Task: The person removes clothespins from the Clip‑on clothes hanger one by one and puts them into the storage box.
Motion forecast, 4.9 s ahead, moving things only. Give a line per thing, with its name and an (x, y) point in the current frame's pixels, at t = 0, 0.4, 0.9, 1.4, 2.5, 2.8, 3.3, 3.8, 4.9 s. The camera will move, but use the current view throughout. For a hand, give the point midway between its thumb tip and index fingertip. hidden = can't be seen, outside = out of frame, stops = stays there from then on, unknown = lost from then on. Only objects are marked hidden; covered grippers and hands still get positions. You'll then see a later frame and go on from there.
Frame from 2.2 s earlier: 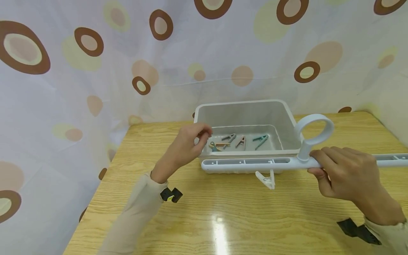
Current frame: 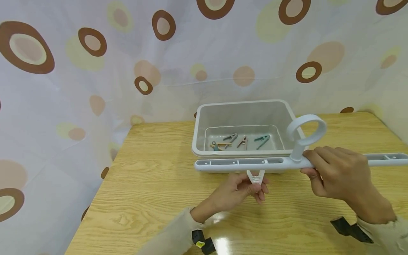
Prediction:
white clip-on clothes hanger: (296, 162) (295, 166) (295, 165) (295, 166) (304, 167) (307, 167) (309, 167) (307, 169) (307, 178)
white clothespin: (256, 178) (249, 189) (251, 177) (248, 173) (228, 181) (221, 177) (204, 157) (210, 137) (239, 106)
left hand: (267, 184) (253, 185) (255, 180) (256, 175) (238, 178) (227, 176) (209, 159) (216, 142) (233, 114)
right hand: (307, 161) (307, 165) (308, 168) (306, 168) (315, 169) (320, 169) (321, 167) (319, 169) (317, 176)

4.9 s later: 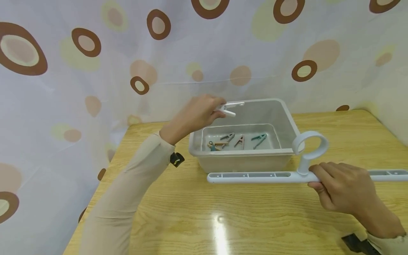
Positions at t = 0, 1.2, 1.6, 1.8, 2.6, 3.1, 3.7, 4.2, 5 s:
white clip-on clothes hanger: (302, 176) (307, 180) (306, 181) (306, 181) (297, 184) (288, 194) (279, 204) (273, 204) (257, 208)
white clothespin: (229, 108) (249, 101) (250, 137) stops
left hand: (229, 113) (244, 109) (246, 111) (245, 106) (216, 97) (215, 117) (215, 118) unknown
right hand: (313, 175) (318, 181) (317, 182) (317, 183) (309, 185) (302, 195) (295, 205) (284, 206) (271, 209)

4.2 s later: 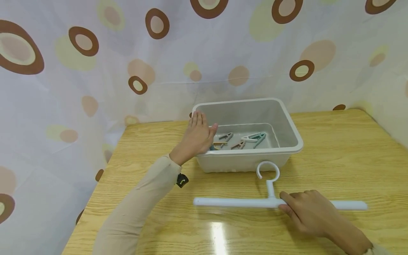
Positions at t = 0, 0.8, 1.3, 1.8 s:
white clip-on clothes hanger: (272, 203) (257, 207) (248, 207) (245, 205)
right hand: (284, 204) (270, 208) (260, 208) (256, 204)

